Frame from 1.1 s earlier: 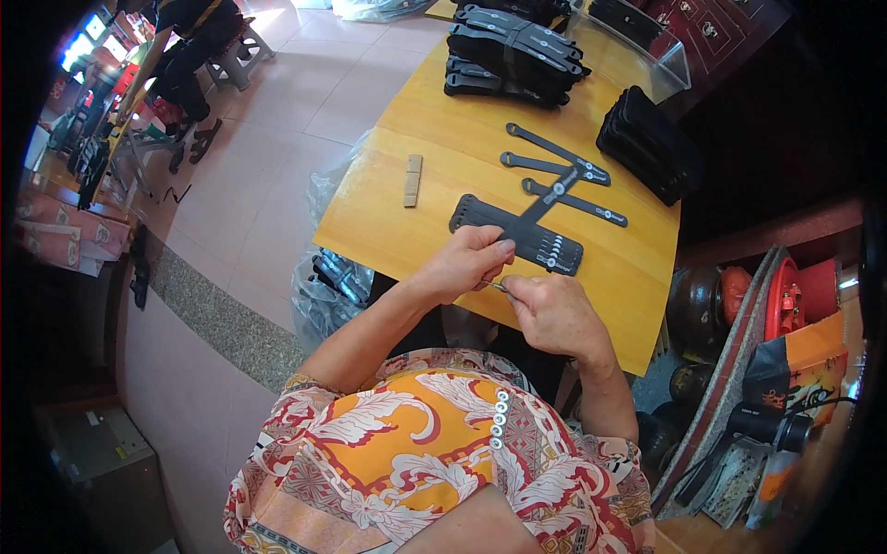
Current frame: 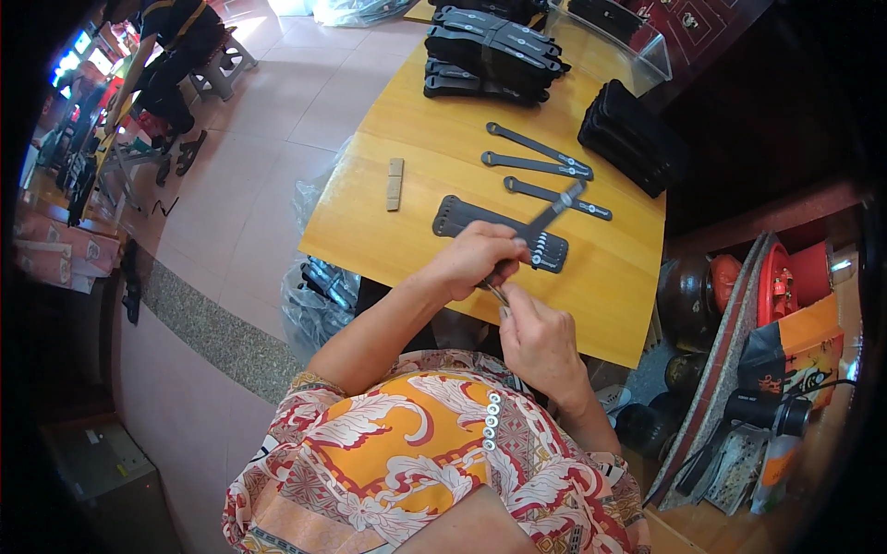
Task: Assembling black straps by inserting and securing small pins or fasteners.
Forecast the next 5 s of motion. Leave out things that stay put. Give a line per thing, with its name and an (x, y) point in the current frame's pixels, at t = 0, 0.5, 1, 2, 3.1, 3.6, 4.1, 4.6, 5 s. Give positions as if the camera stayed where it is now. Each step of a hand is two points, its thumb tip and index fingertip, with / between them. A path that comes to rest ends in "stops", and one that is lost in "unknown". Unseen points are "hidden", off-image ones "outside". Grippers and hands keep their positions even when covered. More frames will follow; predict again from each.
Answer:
black strap with white logo: (550, 215) (579, 296) (567, 305) (555, 298) (716, 262) (622, 247) (616, 232) stops
black strap with white logo: hidden hidden hidden (534, 291) (522, 315) (488, 291) (493, 279) (503, 284) (505, 291)
small metal snips: (499, 295) (545, 290) (526, 292) (565, 307) (758, 279) (584, 231) (593, 270) (594, 266) (593, 296)
left hand: (520, 238)/(523, 256) (521, 259)/(535, 300) (523, 292)/(512, 301) (517, 274)/(518, 272) (469, 323)/(479, 310) (424, 301)/(436, 285) (440, 288)/(450, 275) (451, 291)/(460, 278) (450, 300)/(458, 287)
right hand: (506, 315)/(507, 291) (547, 314)/(543, 288) (534, 310)/(523, 286) (554, 312)/(559, 291) (744, 268)/(743, 277) (596, 249)/(598, 239) (605, 287)/(610, 264) (600, 284)/(604, 268) (596, 307)/(599, 286)

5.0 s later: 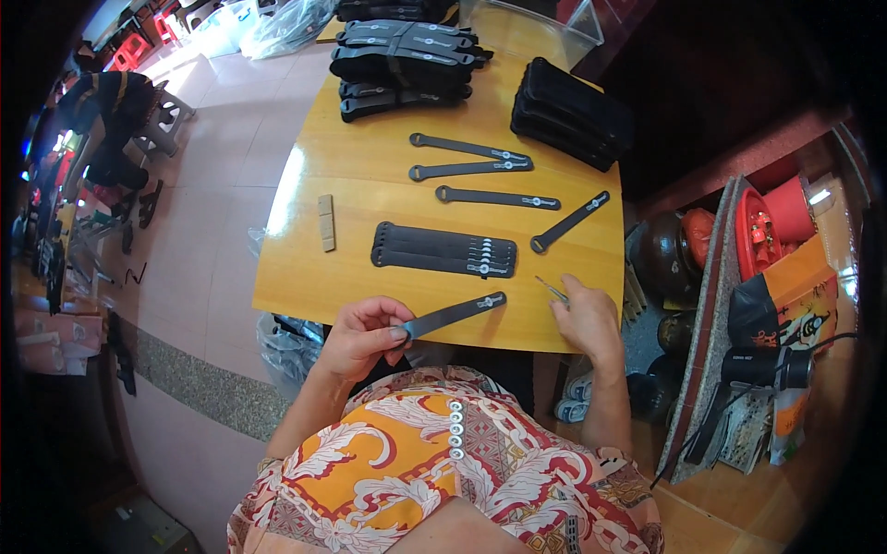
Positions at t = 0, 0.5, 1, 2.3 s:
black strap with white logo: (453, 313) (436, 316) (442, 294) (442, 270)
small metal snips: (556, 291) (494, 318) (523, 289) (516, 269)
left hand: (398, 333)/(405, 318) (394, 317)/(395, 302) (377, 288)/(379, 278) (374, 259)/(369, 256)
right hand: (560, 302)/(561, 280) (492, 327)/(493, 320) (507, 299)/(505, 290) (508, 274)/(513, 273)

